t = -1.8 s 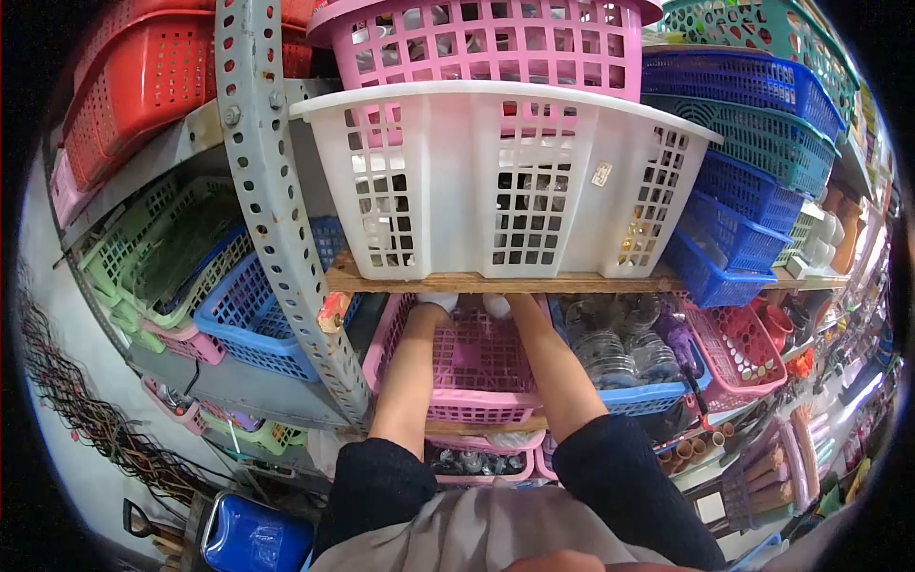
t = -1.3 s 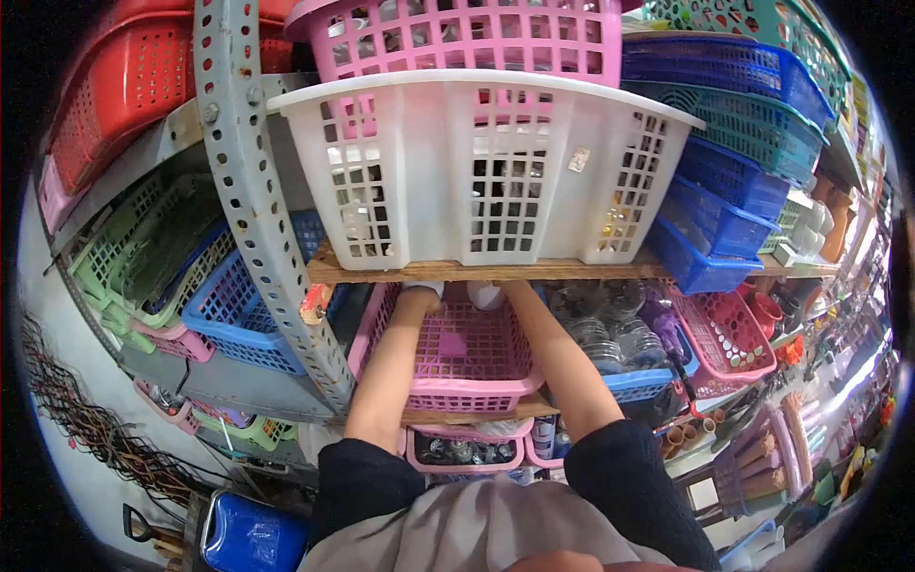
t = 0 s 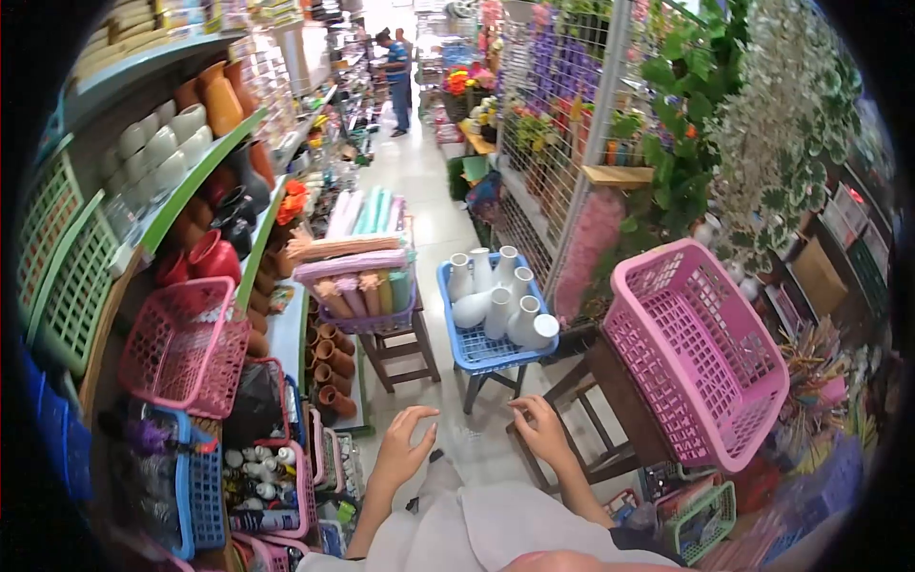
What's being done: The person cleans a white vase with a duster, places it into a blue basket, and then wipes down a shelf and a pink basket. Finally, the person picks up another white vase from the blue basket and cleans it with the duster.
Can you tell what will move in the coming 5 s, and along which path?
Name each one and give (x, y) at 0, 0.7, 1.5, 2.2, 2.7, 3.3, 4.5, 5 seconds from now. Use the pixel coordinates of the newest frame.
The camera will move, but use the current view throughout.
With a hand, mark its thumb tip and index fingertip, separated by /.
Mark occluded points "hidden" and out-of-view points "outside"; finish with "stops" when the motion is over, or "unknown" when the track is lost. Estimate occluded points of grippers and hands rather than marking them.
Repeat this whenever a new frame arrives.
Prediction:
slim white vase: (497, 313) (496, 296) (483, 290) (337, 423) outside outside outside outside
purple and brown duster: (150, 433) (150, 433) (150, 433) (150, 433) (150, 433) (145, 432) (299, 528) outside
left hand: (434, 427)/(433, 414) (486, 326)/(479, 309) (481, 330)/(475, 301) (368, 459)/(335, 438) outside outside outside outside
right hand: (516, 415)/(514, 405) (494, 320)/(511, 305) (482, 307)/(496, 295) (345, 418)/(347, 393) (188, 546)/(172, 529) (157, 445)/(159, 419) (370, 471)/(351, 474) (379, 505)/(360, 511)

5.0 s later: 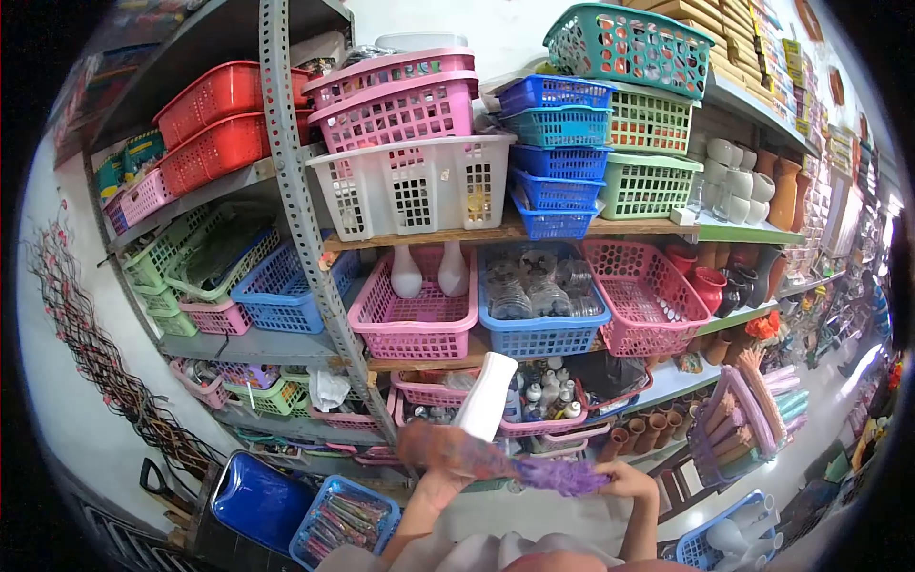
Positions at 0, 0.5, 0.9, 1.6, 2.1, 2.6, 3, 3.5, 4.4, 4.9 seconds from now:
slim white vase: (483, 405) (421, 410) (403, 406) (412, 421) (428, 423) (379, 437) (369, 429) (387, 413) (441, 372) (466, 363)
purple and brown duster: (512, 466) (461, 432) (416, 448) (468, 407) (443, 438) (449, 437) (443, 440) (434, 455) (507, 393) (599, 291)
left hand: (450, 449)/(470, 441) (424, 454)/(393, 425) (388, 456)/(369, 423) (383, 445)/(396, 427) (386, 445)/(405, 435) (341, 438)/(394, 436) (336, 420)/(366, 406) (353, 417)/(371, 405) (440, 397)/(419, 359) (481, 388)/(452, 351)
right hand: (588, 493)/(580, 478) (528, 483)/(522, 467) (486, 487)/(486, 466) (489, 477)/(497, 455) (507, 490)/(499, 478) (501, 487)/(494, 472) (488, 496)/(481, 481) (496, 497)/(488, 483) (569, 422)/(562, 406) (601, 320)/(613, 287)

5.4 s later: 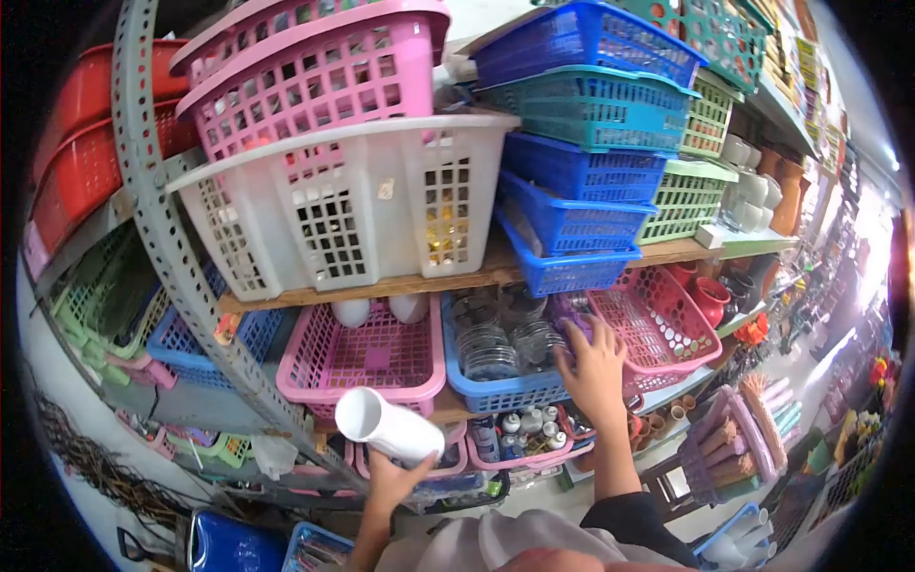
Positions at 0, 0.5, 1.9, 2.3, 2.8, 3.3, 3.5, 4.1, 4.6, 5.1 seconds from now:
slim white vase: (390, 426) (361, 359) (373, 319) (373, 306) stops
bulbous white vase: (723, 552) (723, 552) (723, 552) (723, 552) (723, 552) (723, 552) (723, 552) (727, 554) (734, 553) outside
purple and brown duster: (575, 317) (582, 336) stops
left hand: (434, 458)/(396, 424) (359, 391)/(345, 338) (366, 302)/(358, 284) (365, 334)/(368, 321) (529, 556)/(537, 546) outside outside (712, 552)/(734, 538) (719, 560)/(739, 536) outside/(687, 557)
right hand: (561, 350)/(572, 320) (357, 389)/(357, 337) (359, 287)/(372, 261) (373, 330)/(379, 310) (562, 571)/(560, 563) outside outside (710, 552)/(712, 563) (706, 563)/(721, 569) outside

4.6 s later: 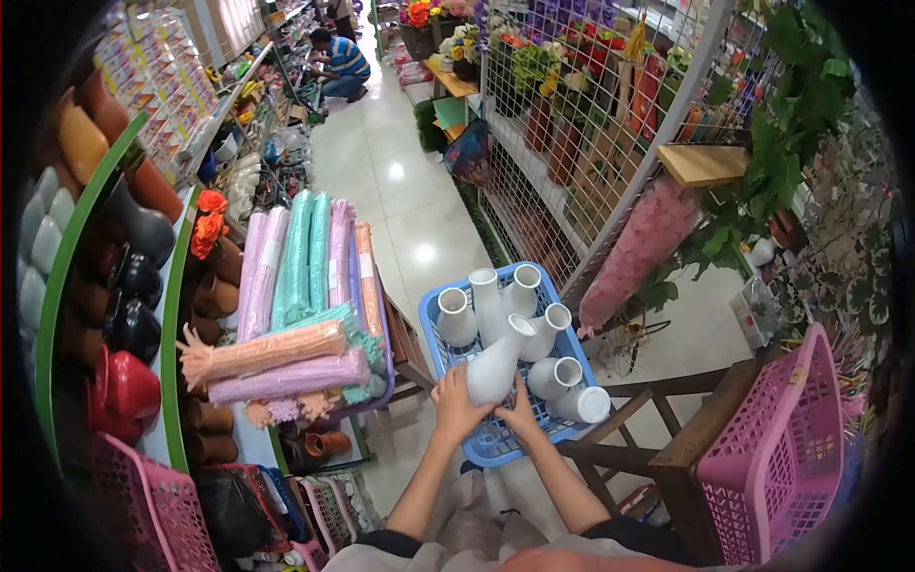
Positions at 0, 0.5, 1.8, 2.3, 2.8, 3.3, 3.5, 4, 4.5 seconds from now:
bulbous white vase: (495, 368) (484, 551) hidden hidden hidden hidden hidden hidden hidden
left hand: (494, 403)/(466, 364) outside/(446, 551) unknown
right hand: (490, 412)/(514, 370) outside/(511, 523) unknown

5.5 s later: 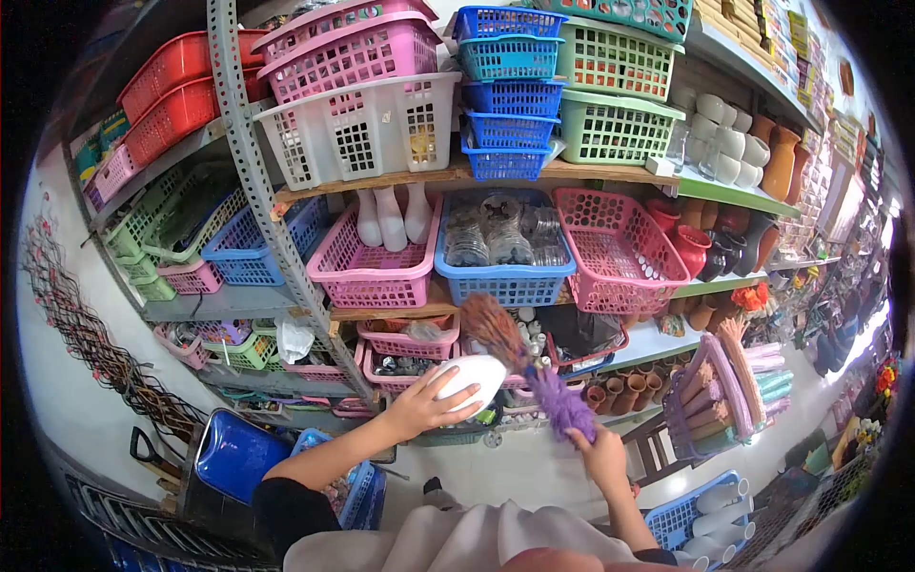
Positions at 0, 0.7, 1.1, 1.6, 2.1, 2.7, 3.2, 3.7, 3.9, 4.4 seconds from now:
bulbous white vase: (472, 382) (476, 392) (466, 396) (441, 399) (412, 381) (440, 402) (439, 394) (447, 365) (440, 343) (415, 297)
purple and brown duster: (532, 372) (542, 356) (512, 381) (521, 369) (476, 430) (529, 385) (553, 353) (582, 274) (562, 248) (537, 233)
left hand: (452, 405)/(479, 404) (459, 408)/(457, 389) (421, 404)/(476, 395) (402, 409)/(464, 398) (386, 396)/(408, 372) (456, 433)/(417, 391) (452, 425)/(411, 385) (455, 396)/(423, 352) (449, 374)/(419, 328) (426, 328)/(404, 280)
right hand: (565, 437)/(583, 434) (580, 427)/(588, 417) (563, 435)/(571, 421) (563, 443)/(568, 433) (541, 467)/(553, 454) (575, 447)/(582, 434) (579, 437)/(589, 426) (592, 346)/(613, 332) (571, 289)/(583, 264) (517, 258)/(528, 230)

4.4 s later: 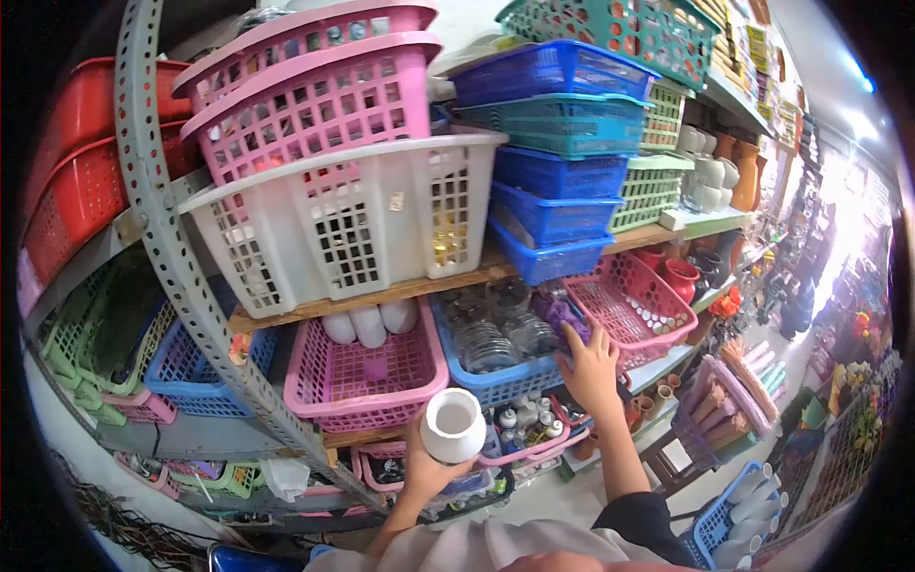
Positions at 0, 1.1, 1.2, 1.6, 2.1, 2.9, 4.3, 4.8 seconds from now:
bulbous white vase: (452, 428) (339, 345) (339, 348) (340, 349) (339, 337) stops
bulbous white vase: (746, 532) (746, 532) (746, 532) (746, 532) (746, 532) (746, 532) (760, 524) (755, 507)
left hand: (474, 458)/(431, 409) (348, 346)/(309, 305) (347, 349)/(316, 323) (330, 343)/(318, 329) (395, 398)/(391, 386) (681, 548)/(687, 543) (729, 541)/(751, 519) (724, 532)/(743, 490)
right hand: (560, 356)/(570, 323) (334, 340)/(331, 302) (330, 339)/(333, 301) (341, 342)/(335, 312) (407, 390)/(404, 372) outside (757, 527)/(773, 524) (756, 513)/(778, 505)

